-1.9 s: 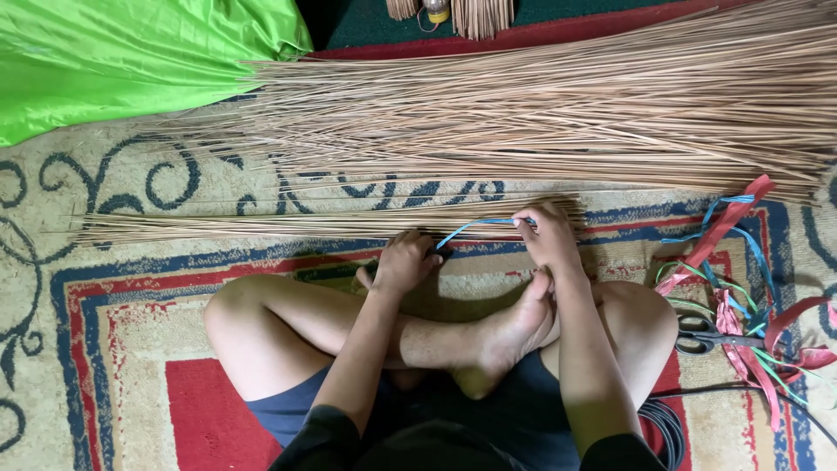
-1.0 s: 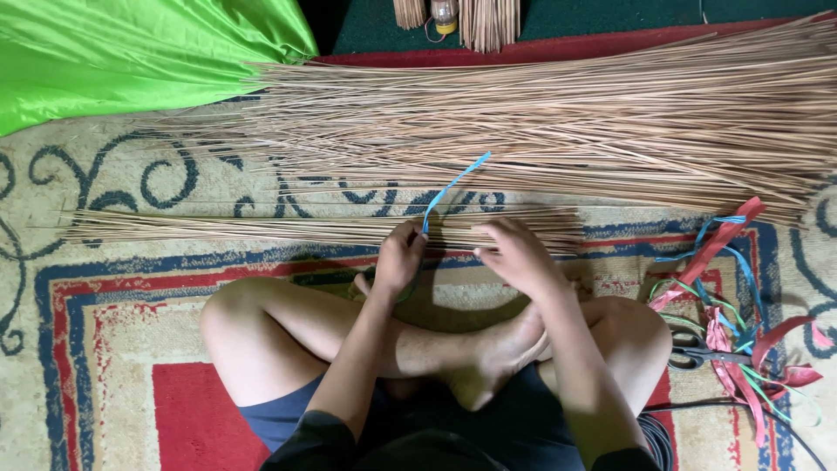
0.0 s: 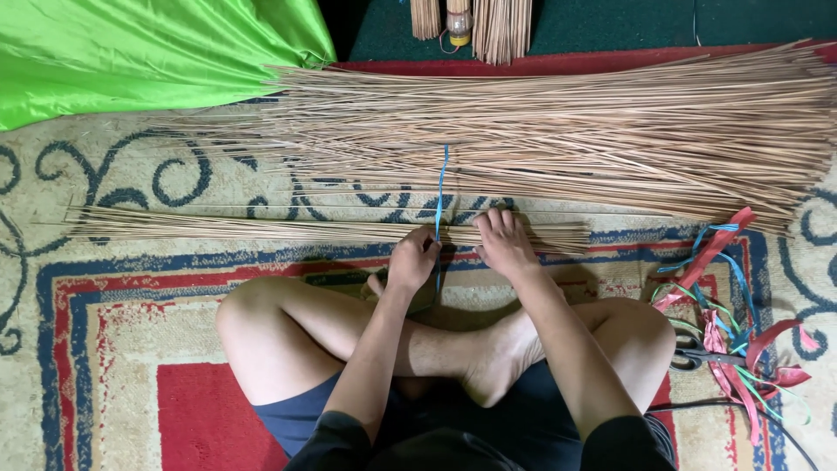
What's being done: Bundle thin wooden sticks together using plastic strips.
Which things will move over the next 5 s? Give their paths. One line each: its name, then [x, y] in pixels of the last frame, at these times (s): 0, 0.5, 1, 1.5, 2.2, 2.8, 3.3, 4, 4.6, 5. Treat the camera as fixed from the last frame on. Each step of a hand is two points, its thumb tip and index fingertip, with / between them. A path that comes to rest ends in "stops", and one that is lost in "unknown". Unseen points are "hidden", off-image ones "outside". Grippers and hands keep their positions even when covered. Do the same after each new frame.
small bundle of thin wooden sticks: [337, 232] [344, 233] [354, 233] [364, 236] [360, 238] [350, 228] [334, 220] [349, 232] [341, 233] [336, 233]
blue plastic strip: [438, 220] [447, 226] [452, 230] [460, 229] [455, 244] [453, 255] [445, 231] [473, 262] [451, 249] [453, 249]
left hand: [439, 244]/[434, 244] [444, 250]/[438, 247] [450, 247]/[438, 240] [455, 246]/[462, 212] [455, 259]/[456, 238] [449, 253]/[445, 247] [452, 242]/[446, 250] [437, 263]/[439, 240] [447, 263]/[447, 237] [442, 252]/[443, 229]
right hand: [480, 251]/[480, 226] [478, 253]/[480, 229] [475, 252]/[472, 233] [479, 249]/[479, 235] [475, 246]/[471, 241] [454, 251]/[463, 254] [460, 249]/[445, 222] [468, 250]/[454, 247] [465, 257]/[459, 262] [466, 267]/[452, 264]

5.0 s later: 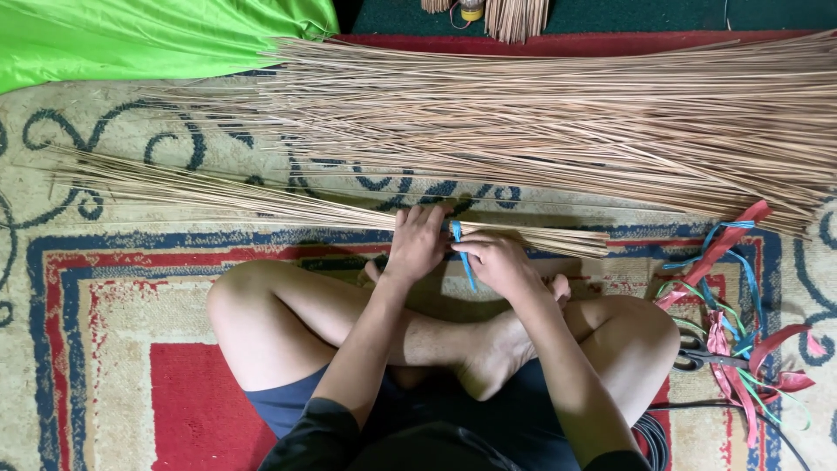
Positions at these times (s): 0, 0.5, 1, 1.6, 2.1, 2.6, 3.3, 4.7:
small bundle of thin wooden sticks: [337, 213] [334, 214] [342, 218] [343, 218] [334, 204] [335, 210] [326, 183] [350, 191]
blue plastic strip: [458, 234] [457, 233] [457, 230] [466, 238] [465, 247] [464, 241] [408, 208] [452, 218]
left hand: [446, 237]/[448, 213] [444, 234]/[444, 223] [448, 232]/[450, 220] [454, 240]/[448, 237] [446, 239]/[446, 235] [451, 236]/[448, 237] [458, 229]/[452, 234] [430, 230]/[430, 218]
right hand: [470, 254]/[456, 250] [460, 247]/[460, 225] [462, 235]/[469, 219] [454, 253]/[470, 248] [463, 240]/[461, 240] [458, 254]/[475, 259] [455, 212]/[453, 229] [451, 225]/[451, 219]

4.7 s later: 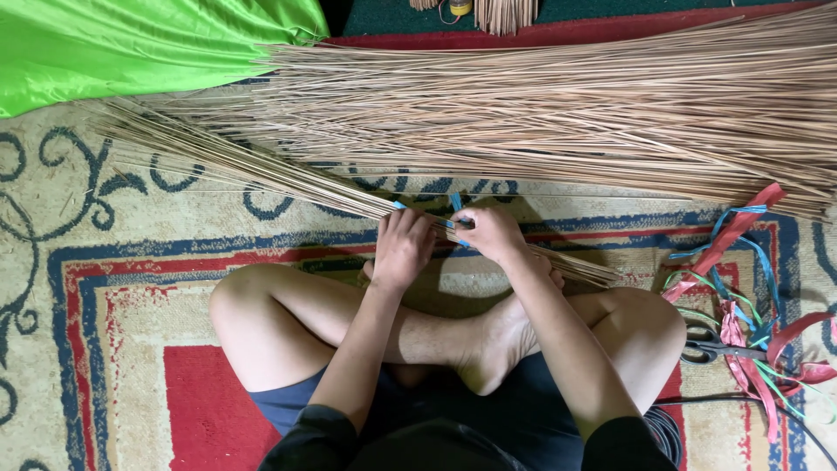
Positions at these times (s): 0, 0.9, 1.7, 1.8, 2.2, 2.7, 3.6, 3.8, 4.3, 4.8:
small bundle of thin wooden sticks: [351, 199] [343, 248] [343, 247] [344, 246] [344, 245] [342, 243] [334, 236] [333, 239] [327, 236] [317, 224]
blue plastic strip: [454, 222] [466, 233] [465, 234] [463, 234] [456, 230] [457, 213] [452, 205] [445, 199] [428, 197] [414, 194]
left hand: [432, 234]/[431, 223] [429, 230]/[425, 235] [455, 223]/[459, 231] [460, 232]/[456, 229] [470, 233]/[471, 226] [461, 221]/[467, 232] [450, 210]/[456, 232] [442, 206]/[445, 225] [420, 202]/[423, 227] [405, 200]/[408, 221]
right hand: [452, 230]/[453, 223] [461, 224]/[454, 193] [472, 218]/[465, 213] [469, 224]/[463, 218] [464, 229]/[460, 225] [499, 256]/[501, 221] [489, 249]/[484, 225] [491, 247]/[485, 228] [502, 249]/[509, 227] [521, 258]/[526, 236]

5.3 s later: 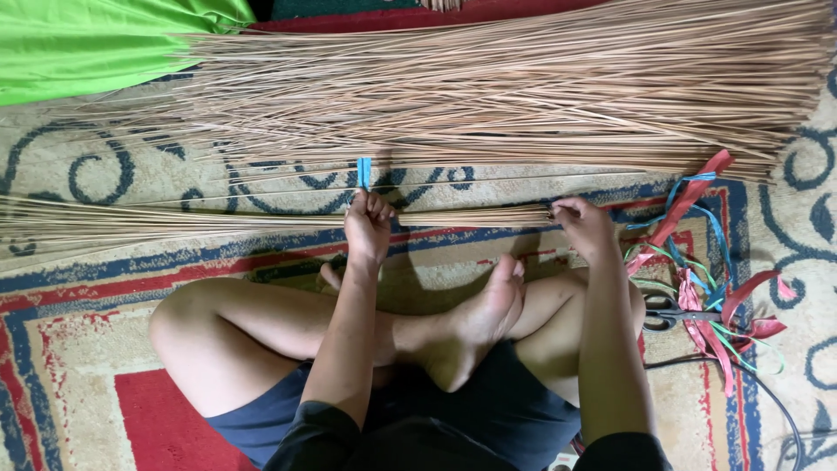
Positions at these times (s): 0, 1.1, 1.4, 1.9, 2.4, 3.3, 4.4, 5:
blue plastic strip: [364, 181] [367, 178] [369, 178] [374, 181] [380, 183] [368, 182] [392, 182] [377, 176]
left hand: [357, 189]/[364, 212] [358, 189]/[365, 209] [360, 189]/[366, 209] [364, 189]/[369, 213] [371, 191]/[380, 213] [361, 195]/[365, 213] [382, 187]/[390, 200] [374, 182]/[388, 196]
right hand: [558, 211]/[556, 205] [526, 202]/[529, 190] [520, 217]/[522, 207] [502, 236]/[522, 216] [509, 222]/[516, 211] [452, 215]/[438, 200] [409, 210]/[404, 205] [396, 225]/[398, 221]

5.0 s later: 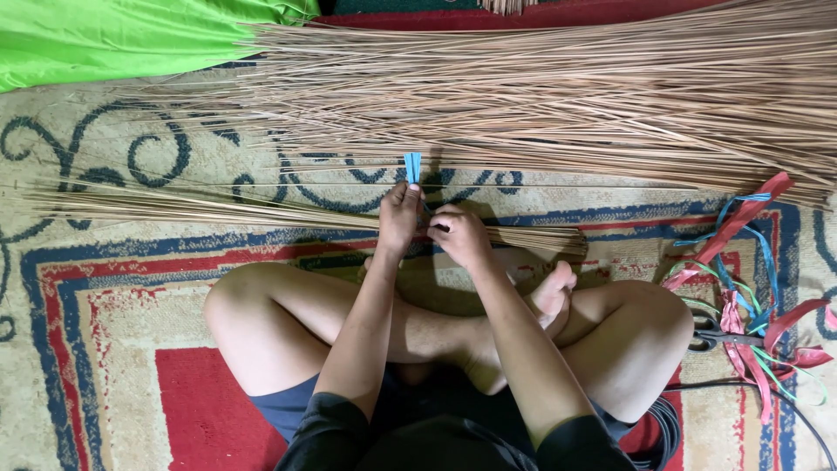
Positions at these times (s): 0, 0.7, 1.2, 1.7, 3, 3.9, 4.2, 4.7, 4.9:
blue plastic strip: [413, 177] [434, 204] stops
left hand: [411, 183]/[424, 197] [423, 238]/[416, 215] [429, 232]/[418, 226] [435, 224]/[426, 222] [433, 209]/[434, 214] [433, 208]/[431, 213] [429, 211]/[426, 214] stops
right hand: [428, 227]/[430, 223] [428, 215]/[435, 217] [433, 211]/[441, 215] [430, 214]/[434, 213] [438, 216]/[437, 214] [439, 215]/[440, 220] [440, 209]/[439, 216] stops

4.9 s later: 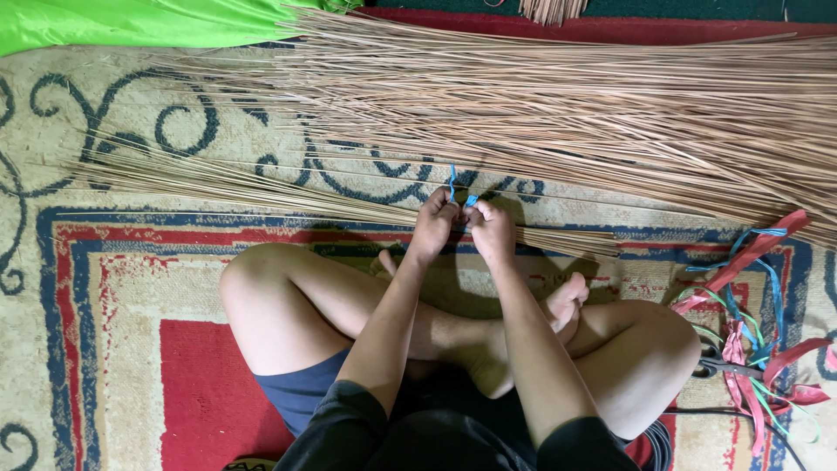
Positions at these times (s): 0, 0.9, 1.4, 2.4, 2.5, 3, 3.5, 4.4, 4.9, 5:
blue plastic strip: [462, 200] [442, 205] [456, 196] [461, 199] [463, 202] [463, 198] [461, 196] [443, 192] [425, 202] [424, 200]
right hand: [468, 210]/[464, 219] [462, 216]/[457, 212] [462, 221]/[455, 214] [457, 219]/[461, 218] [459, 220]/[463, 219] [462, 218]/[464, 218] [461, 210]/[472, 206] [461, 221]/[457, 214] [456, 230]/[458, 214] [457, 229]/[458, 212]

